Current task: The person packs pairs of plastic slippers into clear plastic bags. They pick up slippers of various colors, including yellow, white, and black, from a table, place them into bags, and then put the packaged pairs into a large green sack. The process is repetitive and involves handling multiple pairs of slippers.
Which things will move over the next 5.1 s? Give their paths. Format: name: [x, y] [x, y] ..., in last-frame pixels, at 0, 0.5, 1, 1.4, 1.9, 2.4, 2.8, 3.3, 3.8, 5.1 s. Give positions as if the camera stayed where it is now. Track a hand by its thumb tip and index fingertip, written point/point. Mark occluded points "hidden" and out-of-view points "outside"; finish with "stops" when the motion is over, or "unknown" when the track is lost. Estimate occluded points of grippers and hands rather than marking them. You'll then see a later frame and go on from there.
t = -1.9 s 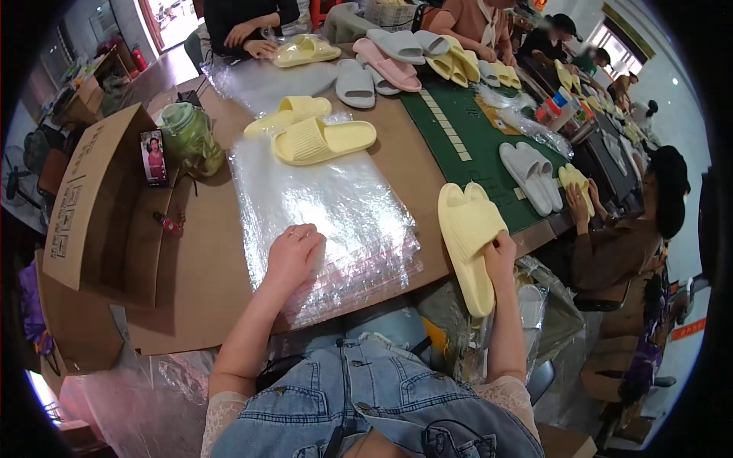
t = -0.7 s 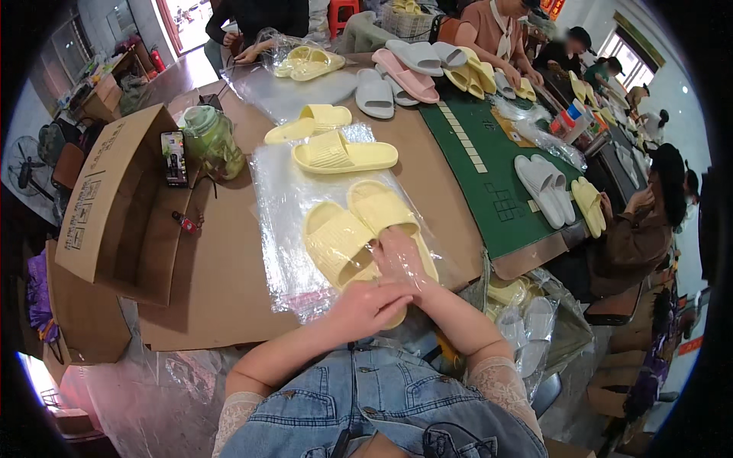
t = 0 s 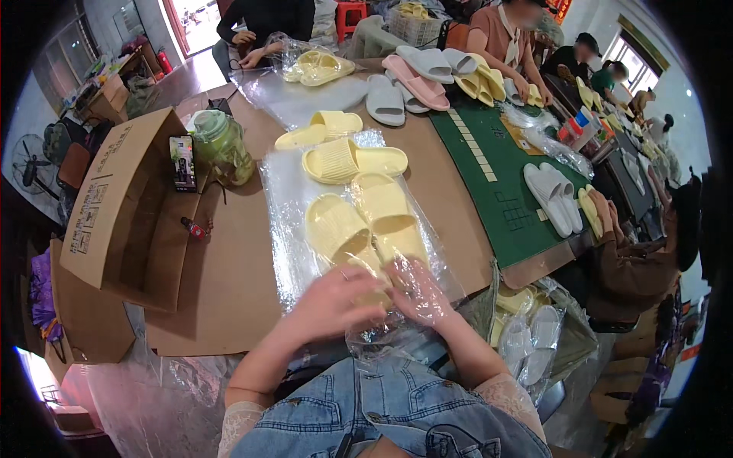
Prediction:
pair of yellow slippers: [366, 232] [369, 242] [364, 239] [384, 248] [562, 282] [538, 330] [547, 312] [542, 306] [553, 316] [553, 316]
clear plastic bag: [372, 252] [377, 257] [368, 248] [387, 259] [558, 297] [534, 337] [543, 316] [540, 310] [553, 318] [553, 318]
pair of gray-white slippers: [552, 197] [552, 197] [552, 197] [552, 197] [552, 197] [552, 197] [552, 197] [552, 197] [552, 197] [496, 203]
left hand: [379, 314]/[382, 287] [346, 258]/[345, 233] [347, 258]/[347, 235] [337, 246]/[321, 218] [331, 254]/[318, 227] [327, 251]/[317, 225] [327, 251]/[315, 224] [331, 253]/[319, 226] stops
right hand: [387, 294]/[387, 268] [449, 271]/[447, 273] [361, 240]/[373, 232] [393, 251]/[401, 249] [565, 291]/[570, 295] [542, 331]/[545, 338] [554, 306]/[555, 306] [555, 306]/[558, 303] [541, 238]/[551, 228] [474, 228]/[480, 226]

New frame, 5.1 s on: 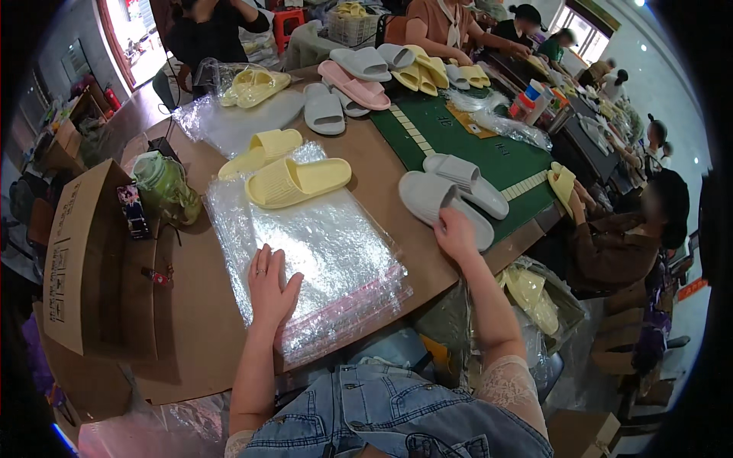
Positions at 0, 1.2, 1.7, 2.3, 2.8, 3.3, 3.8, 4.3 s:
pair of gray-white slippers: [452, 198] [437, 215] [419, 303] [369, 314] [330, 277] [319, 259] [337, 284] [334, 283]
clear plastic bag: [315, 258] [315, 258] [305, 269] [303, 268] [327, 283] [332, 281] [347, 292] [345, 291]
left hand: [297, 278]/[278, 254] [319, 304]/[311, 267] [306, 279]/[307, 272] [326, 273]/[330, 266] [383, 326]/[391, 313] [372, 350]/[382, 339] [308, 289]/[306, 276] [298, 285]/[297, 272]
right hand: [434, 226]/[440, 222] [446, 205]/[453, 214] [441, 293]/[432, 285] [382, 302]/[391, 294] [345, 281]/[358, 279] [321, 264]/[333, 249] [401, 361]/[378, 342] [353, 285]/[374, 278]

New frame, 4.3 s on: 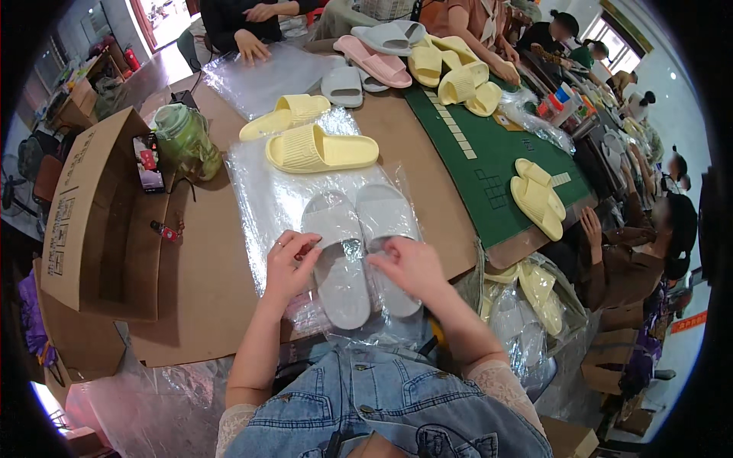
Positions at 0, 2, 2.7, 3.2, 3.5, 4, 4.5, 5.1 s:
pair of gray-white slippers: [361, 250] [495, 316] [511, 322] stops
clear plastic bag: [366, 261] [491, 325] [513, 327] stops
pair of yellow slippers: [537, 198] [537, 198] [539, 194] [483, 197] [480, 197] [483, 194] [466, 200] [428, 261]
clear plastic bag: hidden [331, 230] [331, 230] [331, 230] [331, 230] [331, 230] [331, 230] [317, 238]
left hand: [316, 251]/[316, 238] [320, 260]/[322, 246] [332, 260]/[330, 246] [332, 260]/[330, 245] [326, 262]/[324, 248] [326, 261]/[325, 247] [338, 277]/[331, 248] [322, 247]/[321, 244]
right hand: [372, 256]/[393, 252] [461, 341]/[470, 336] [534, 210]/[551, 208] [455, 207]/[464, 204] [472, 202]/[480, 195] [479, 184]/[517, 175] [466, 192]/[489, 187] [444, 256]/[441, 243]

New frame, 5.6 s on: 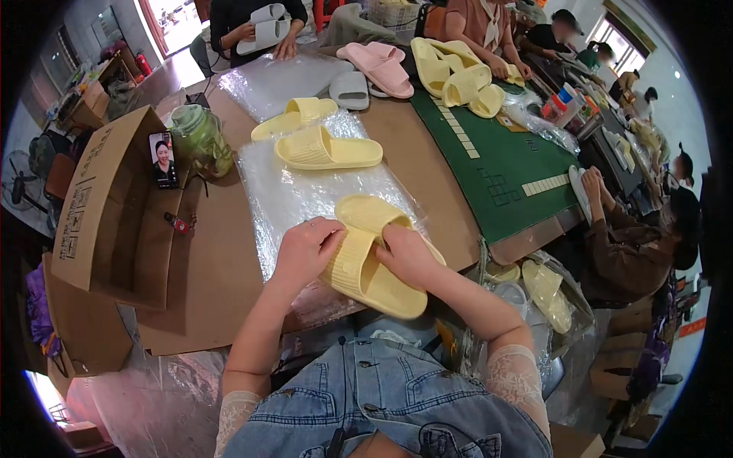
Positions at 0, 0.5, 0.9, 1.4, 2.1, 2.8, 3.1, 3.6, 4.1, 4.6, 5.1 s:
pair of gray-white slippers: [512, 307] [512, 307] [512, 307] [512, 307] [500, 318] [511, 328] stops
clear plastic bag: [513, 310] [513, 310] [513, 310] [513, 310] [501, 322] [509, 332] stops
pair of yellow slippers: [378, 254] [329, 205] [334, 201] stops
clear plastic bag: [329, 235] [337, 236] [335, 225] [345, 228] stops
large green woven sack: [533, 315] [533, 315] [533, 315] [533, 315] [549, 324] [526, 326] [511, 326] [551, 346] [542, 339] [516, 331] [522, 328]
left hand: [342, 238]/[342, 231] [352, 263]/[357, 256] [343, 283]/[342, 272] [463, 335]/[451, 328] [458, 345]/[462, 331] [439, 353]/[432, 339] [417, 353]/[420, 340] [439, 349]/[441, 334] [435, 327]/[429, 310] [437, 299]/[444, 283] [428, 322]/[437, 314]
right hand: [374, 246]/[387, 243] [326, 202]/[336, 202] [358, 271]/[351, 249] [512, 342]/[541, 310] [475, 328]/[500, 293] [531, 367]/[541, 364] [503, 385]/[501, 381] [573, 388]/[571, 382] [583, 348]/[593, 345] [524, 259]/[525, 251] [538, 279]/[536, 271]

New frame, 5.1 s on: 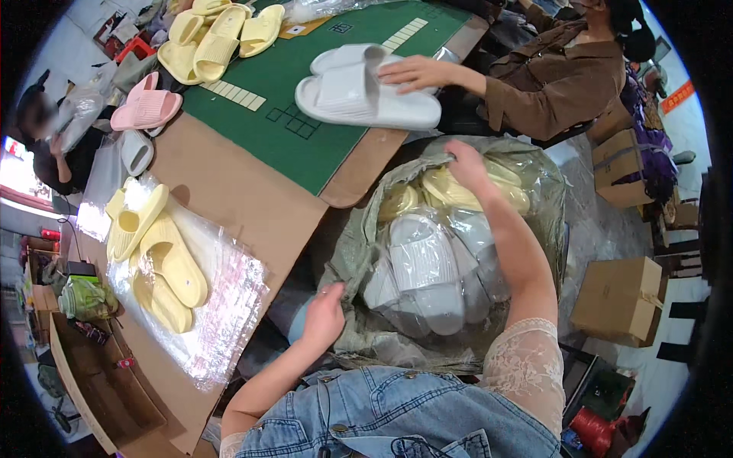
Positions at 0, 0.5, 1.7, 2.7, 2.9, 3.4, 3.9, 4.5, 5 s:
large green woven sack: [444, 254] [453, 249] [473, 262] [439, 243] [445, 235] [448, 225] [443, 242] [440, 252] [473, 261]
left hand: [339, 303]/[343, 288] [353, 353]/[377, 321] [345, 369]/[339, 312] [349, 277]/[356, 262] [337, 281]/[345, 258] [344, 275]/[340, 250] [331, 296]/[324, 259] [367, 343]/[395, 310] [406, 355]/[428, 339]
right hand: [451, 162]/[444, 153] [537, 82]/[534, 69] [628, 197]/[621, 182] [537, 225]/[534, 217] [565, 184]/[553, 177] [614, 168]/[598, 149] [602, 187]/[589, 175] [537, 260]/[522, 252] [550, 331]/[550, 332]

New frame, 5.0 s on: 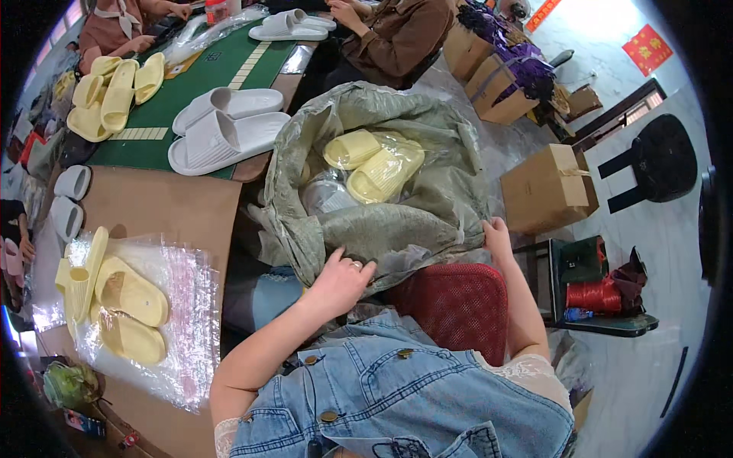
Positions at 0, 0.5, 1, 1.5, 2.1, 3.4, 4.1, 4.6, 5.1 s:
large green woven sack: [376, 189] [370, 185] [367, 176] [360, 190] [355, 181] [350, 184] [331, 197] stops
left hand: [362, 288]/[371, 263] [334, 276]/[339, 261] [348, 267]/[350, 248] [306, 234]/[283, 205] [267, 218]/[248, 205] [219, 204]/[221, 188] [283, 291]/[284, 266] [179, 367]/[154, 361] [180, 369]/[175, 366]
right hand: [481, 219]/[482, 222] [468, 220]/[462, 221] [424, 120]/[425, 112] [414, 100]/[415, 103] [294, 171]/[290, 158] [274, 157]/[268, 150] [280, 243]/[276, 235] [196, 338]/[194, 334] [118, 315]/[124, 294]

